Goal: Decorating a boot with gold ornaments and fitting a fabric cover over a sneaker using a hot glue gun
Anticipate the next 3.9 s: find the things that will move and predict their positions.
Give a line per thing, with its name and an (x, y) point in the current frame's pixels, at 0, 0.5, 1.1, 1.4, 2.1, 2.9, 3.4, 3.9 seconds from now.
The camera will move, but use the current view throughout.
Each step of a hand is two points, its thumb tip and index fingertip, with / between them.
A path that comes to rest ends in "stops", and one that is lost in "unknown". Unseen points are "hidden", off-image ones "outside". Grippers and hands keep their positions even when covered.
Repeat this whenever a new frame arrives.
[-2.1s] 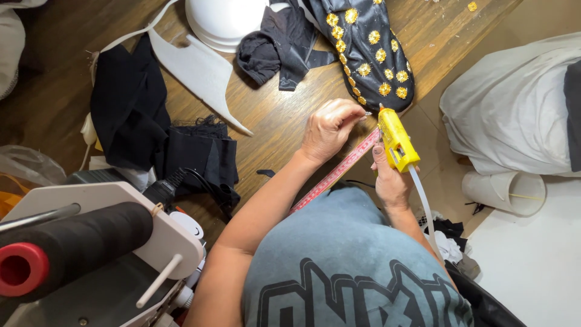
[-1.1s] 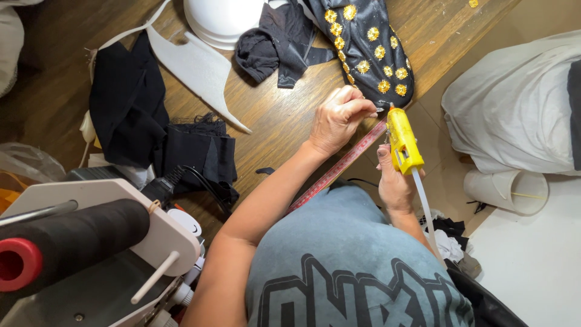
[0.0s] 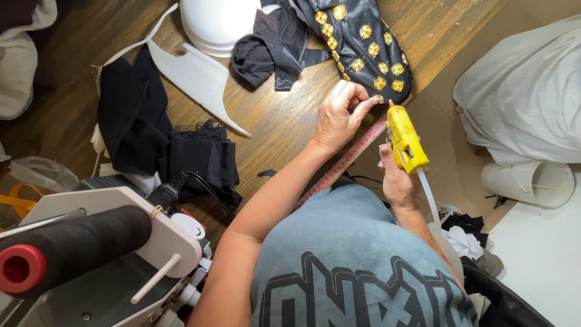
yellow hot glue gun: (406, 139) (409, 140) (418, 138) (421, 138) (441, 137) (487, 143) (399, 130) (304, 111)
left hand: (376, 99)/(366, 99) (381, 101)/(361, 99) (380, 98)/(361, 98) (380, 97)/(362, 98) (380, 99)/(362, 96) (398, 132)/(383, 128) (241, 243)/(246, 240) (213, 272)/(216, 269)
right hand: (386, 147)/(389, 142) (389, 151)/(392, 141) (396, 148)/(395, 138) (399, 148)/(400, 139) (421, 146)/(415, 136) (469, 160)/(448, 142) (397, 156)/(396, 132) (305, 137)/(322, 94)

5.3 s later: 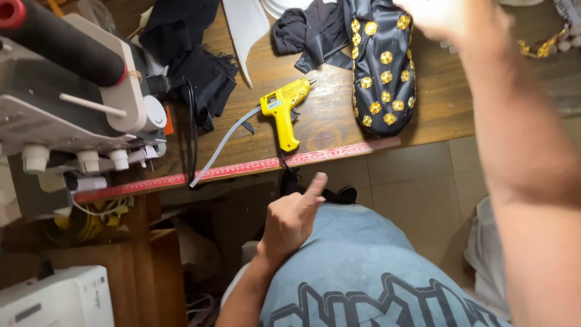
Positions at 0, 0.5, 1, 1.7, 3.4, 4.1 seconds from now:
black satin boot with gold ornaments: hidden hidden hidden (483, 110) (468, 101) (468, 101)
left hand: (318, 199)/(319, 180) (304, 205)/(304, 199) (411, 197)/(371, 119) (393, 163)/(373, 93) (355, 127)/(355, 134) (364, 88)/(364, 91)

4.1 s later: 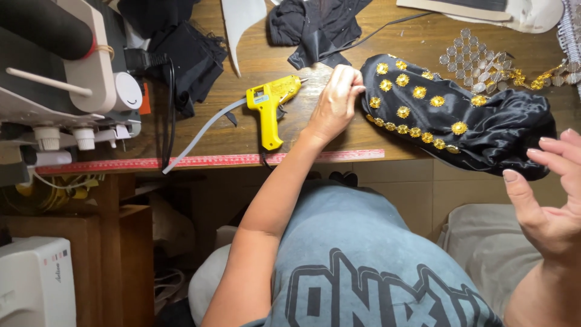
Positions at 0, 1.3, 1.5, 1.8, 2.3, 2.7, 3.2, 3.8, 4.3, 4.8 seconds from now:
black satin boot with gold ornaments: (457, 115) (457, 115) (457, 115) (457, 115) (461, 110) (468, 109) (465, 95) (476, 92) (485, 93) (488, 88)
small gold ornament: (375, 103) (375, 103) (375, 103) (375, 103) (378, 94) (375, 86) (373, 77) (383, 74) (391, 73) (399, 64)
left hand: (358, 86)/(357, 90) (393, 196)/(402, 183) (407, 199)/(408, 191) (350, 177)/(353, 177) (328, 196)/(326, 190) (358, 199)/(355, 192) (421, 177)/(414, 172) (484, 186)/(472, 189) (468, 134)/(462, 156) (317, 220)/(325, 212)
right hand: (514, 169)/(532, 156) (394, 190)/(393, 198) (460, 184)/(455, 195) (465, 177)/(509, 157) (460, 165)/(528, 135) (472, 164)/(563, 130) (462, 155)/(509, 133) (472, 150)/(515, 135) (479, 152)/(521, 127) (487, 148)/(520, 121)

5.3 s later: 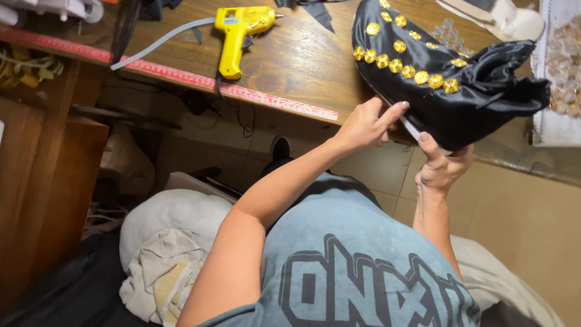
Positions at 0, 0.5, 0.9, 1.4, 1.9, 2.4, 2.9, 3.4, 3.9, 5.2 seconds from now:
black satin boot with gold ornaments: (440, 77) (431, 73) (387, 63) (349, 42) (332, 58) (337, 64) (331, 63) (334, 62) (331, 64) (386, 77)
left hand: (404, 104)/(394, 122) (378, 80)/(385, 104) (343, 84)/(350, 83) (337, 121)/(318, 86) (300, 114)/(297, 112) (308, 119)/(294, 103) (300, 111)/(289, 100) (304, 111)/(292, 99) (304, 114)/(292, 103) (341, 129)/(333, 107)
right hand: (417, 131)/(455, 120) (410, 138)/(434, 134) (383, 144)/(402, 127) (342, 131)/(347, 111) (339, 126)/(358, 92) (367, 122)/(384, 95) (405, 82)/(428, 64) (399, 86)/(410, 80) (409, 76)/(423, 74) (377, 117)/(378, 95)

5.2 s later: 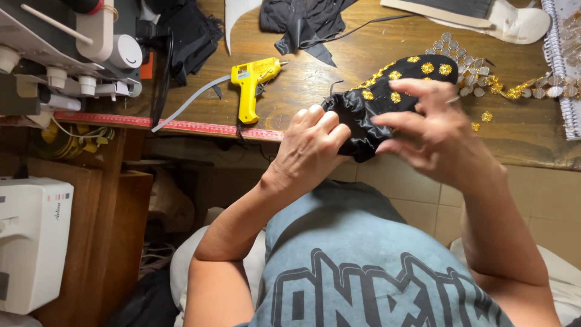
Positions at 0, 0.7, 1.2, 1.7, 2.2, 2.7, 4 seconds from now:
black satin boot with gold ornaments: (386, 102) (380, 106) (380, 106) (380, 106) (380, 106) (370, 109) outside
left hand: (351, 156)/(339, 139) (377, 272)/(347, 242) (418, 251)/(417, 224) (415, 198)/(429, 201) (338, 180)/(336, 182) (331, 167)/(300, 143) outside
right hand: (381, 143)/(377, 123) (375, 225)/(354, 179) (422, 190)/(412, 187) (545, 224)/(539, 225) (557, 244)/(551, 229) (574, 180)/(556, 175) outside

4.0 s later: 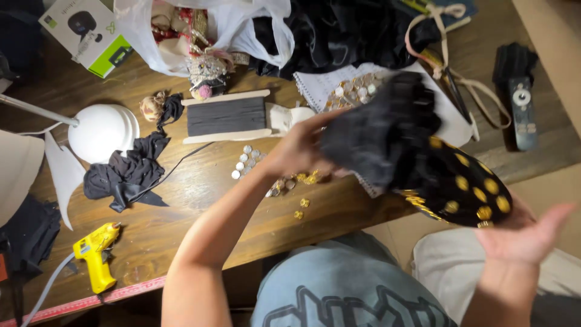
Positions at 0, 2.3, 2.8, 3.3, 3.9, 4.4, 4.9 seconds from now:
black satin boot with gold ornaments: (418, 159) (456, 128) (419, 172) hidden hidden hidden hidden
gray sneaker with black satin cuff: hidden (346, 74) (129, 300) (185, 229) (197, 219) stops
black satin fabric cover: hidden (390, 81) (218, 269) (210, 275) (217, 256) (205, 271) (190, 262)
left hand: (343, 167)/(350, 112) (260, 70)/(232, 88) outside (158, 257)/(165, 246) (175, 256)/(175, 252) (151, 270)/(145, 267) (84, 284)/(93, 283)
right hand: (566, 208)/(484, 172) (515, 166)/(497, 156) (300, 240)/(294, 231) (290, 179)/(288, 158) (269, 231)/(268, 229) (234, 216)/(234, 218) (239, 224)/(236, 211)

